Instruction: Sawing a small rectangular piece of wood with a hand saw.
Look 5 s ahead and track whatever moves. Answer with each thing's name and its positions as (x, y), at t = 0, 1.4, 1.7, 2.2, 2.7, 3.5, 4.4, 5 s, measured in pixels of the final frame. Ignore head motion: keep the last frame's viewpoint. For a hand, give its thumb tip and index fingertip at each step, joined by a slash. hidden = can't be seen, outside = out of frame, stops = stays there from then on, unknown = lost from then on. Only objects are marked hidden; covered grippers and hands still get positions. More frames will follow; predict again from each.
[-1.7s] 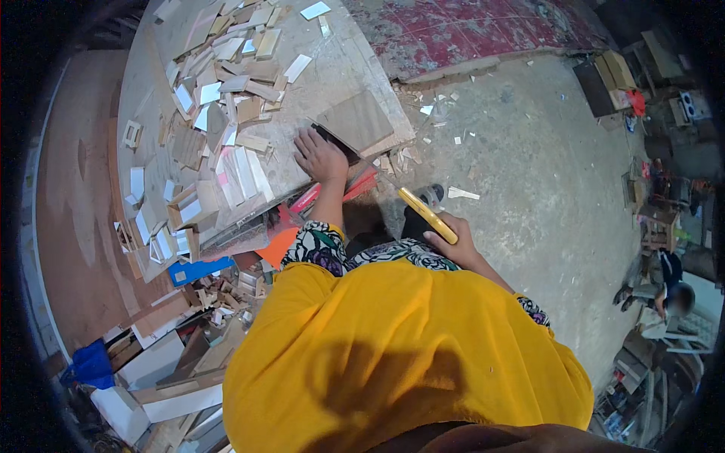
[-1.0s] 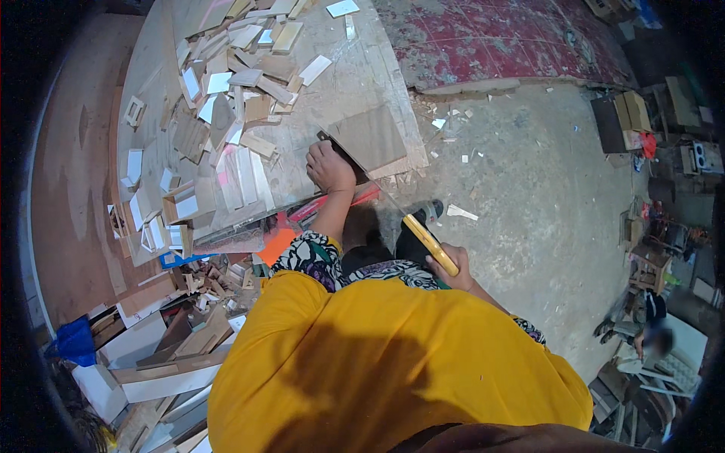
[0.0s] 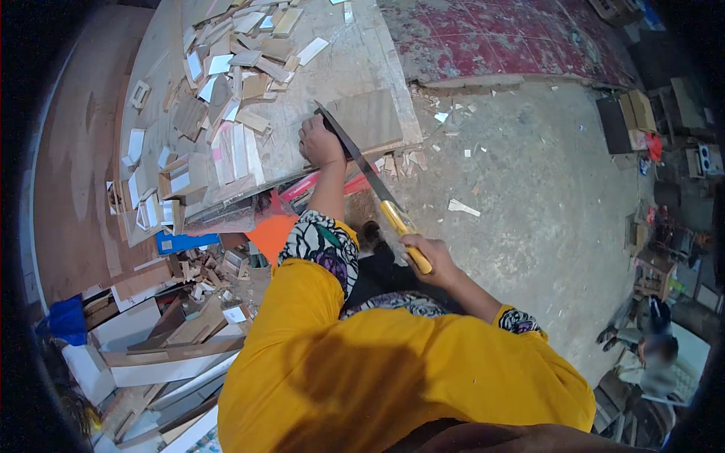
hand saw with yellow handle: (379, 190) (380, 185) (359, 155) (367, 169) (358, 149) (399, 209) (367, 168) (365, 160)
right hand: (402, 256)/(402, 241) (406, 244)/(402, 231) (387, 216)/(384, 203) (389, 234)/(385, 220) (382, 202)/(379, 188) (420, 261)/(418, 249) (390, 229)/(387, 215) (391, 217)/(390, 201)

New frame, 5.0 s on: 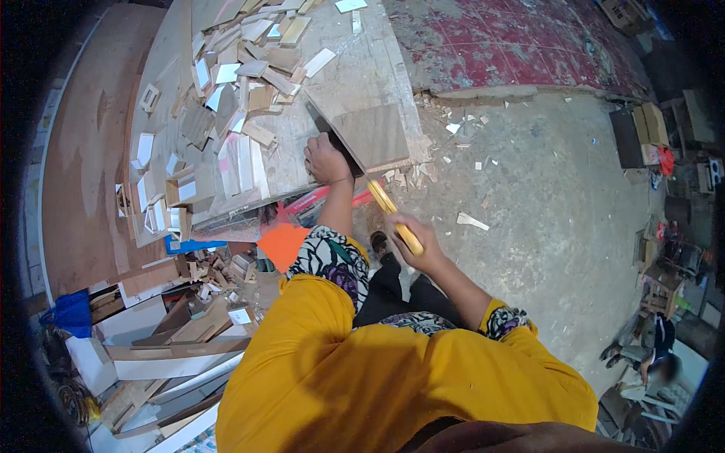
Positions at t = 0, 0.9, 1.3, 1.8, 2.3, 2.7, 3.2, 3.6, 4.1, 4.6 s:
hand saw with yellow handle: (368, 179) (367, 173) (403, 229) (408, 238) (403, 234) (401, 223) (374, 176) (384, 195) (391, 206) (382, 195)
right hand: (392, 236)/(391, 221) (395, 228)/(393, 213) (420, 281)/(417, 268) (423, 292)/(423, 280) (426, 293)/(424, 283) (427, 286)/(426, 273) (400, 235)/(398, 220) (408, 249)/(405, 236) (415, 260)/(411, 248) (407, 256)/(404, 244)

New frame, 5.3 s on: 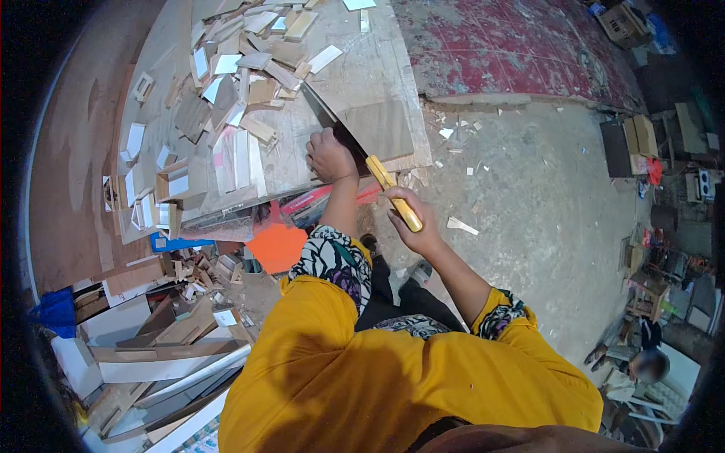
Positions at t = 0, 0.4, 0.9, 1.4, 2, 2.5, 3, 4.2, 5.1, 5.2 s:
hand saw with yellow handle: (365, 156) (373, 175) (377, 184) (374, 190) (361, 158) (361, 150) (368, 162) (385, 197) (381, 195) (387, 202)
right hand: (390, 212)/(388, 194) (402, 235)/(400, 219) (399, 241)/(397, 224) (397, 258)/(395, 242) (381, 214)/(379, 197) (384, 209)/(384, 194) (390, 222)/(390, 204) (403, 261)/(402, 246) (401, 263)/(397, 249) (406, 263)/(404, 249)

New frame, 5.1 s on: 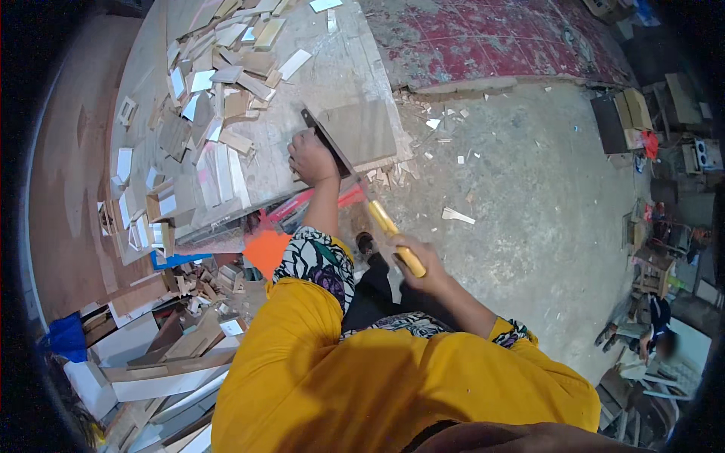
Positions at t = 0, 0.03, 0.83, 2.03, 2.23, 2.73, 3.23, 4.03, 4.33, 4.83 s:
hand saw with yellow handle: (366, 196) (373, 203) (362, 192) (360, 174) (368, 192) (362, 186) (365, 186) (352, 170) (339, 150) (343, 146)
right hand: (392, 262)/(387, 249) (397, 263)/(393, 249) (388, 262)/(384, 248) (389, 239)/(386, 223) (392, 243)/(387, 230) (384, 245)/(379, 232) (390, 242)/(386, 225) (379, 235)/(375, 218) (368, 215)/(364, 197) (371, 213)/(369, 197)

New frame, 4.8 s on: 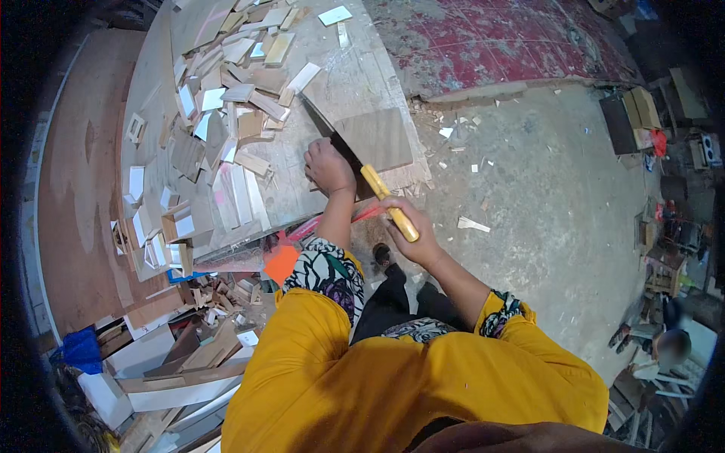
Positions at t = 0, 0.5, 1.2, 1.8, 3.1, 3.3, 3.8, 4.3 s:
hand saw with yellow handle: (360, 165) (404, 223) (437, 231) (440, 199) (451, 186) (449, 184) (456, 169) (435, 147)
small rectangular plywood board: (367, 142) (381, 151) (426, 154) (435, 146) (440, 144) (440, 143) stops
left hand: (334, 146)/(330, 140) (345, 148)/(343, 143) (397, 143)/(395, 135) (403, 137)/(401, 129) (407, 133)/(405, 126) (411, 131)/(408, 125) (417, 134)/(411, 129) (409, 132)/(408, 126)
right hand: (390, 232)/(388, 217) (420, 277)/(419, 266) (441, 286)/(443, 274) (443, 262)/(447, 246) (467, 257)/(471, 232) (465, 256)/(468, 233) (474, 229)/(478, 200) (450, 208)/(453, 183)

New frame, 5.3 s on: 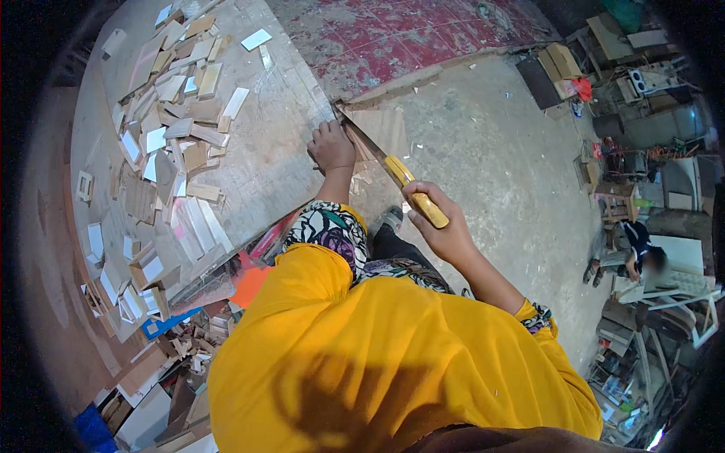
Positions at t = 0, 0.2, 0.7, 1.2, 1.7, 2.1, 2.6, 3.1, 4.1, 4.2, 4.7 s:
hand saw with yellow handle: (386, 160) (382, 147) (384, 154) (389, 154) (374, 135) (379, 146) (384, 164) (394, 163) (389, 138) (383, 144) (366, 161)
right hand: (414, 214)/(410, 190) (416, 192)/(409, 170) (413, 210)/(410, 185) (418, 212)/(417, 188) (408, 188)/(402, 166) (403, 196)/(402, 174) (401, 220)/(401, 203) (424, 219)/(422, 198) (413, 196)/(410, 173) (410, 198)/(406, 177) (403, 226)/(400, 212)

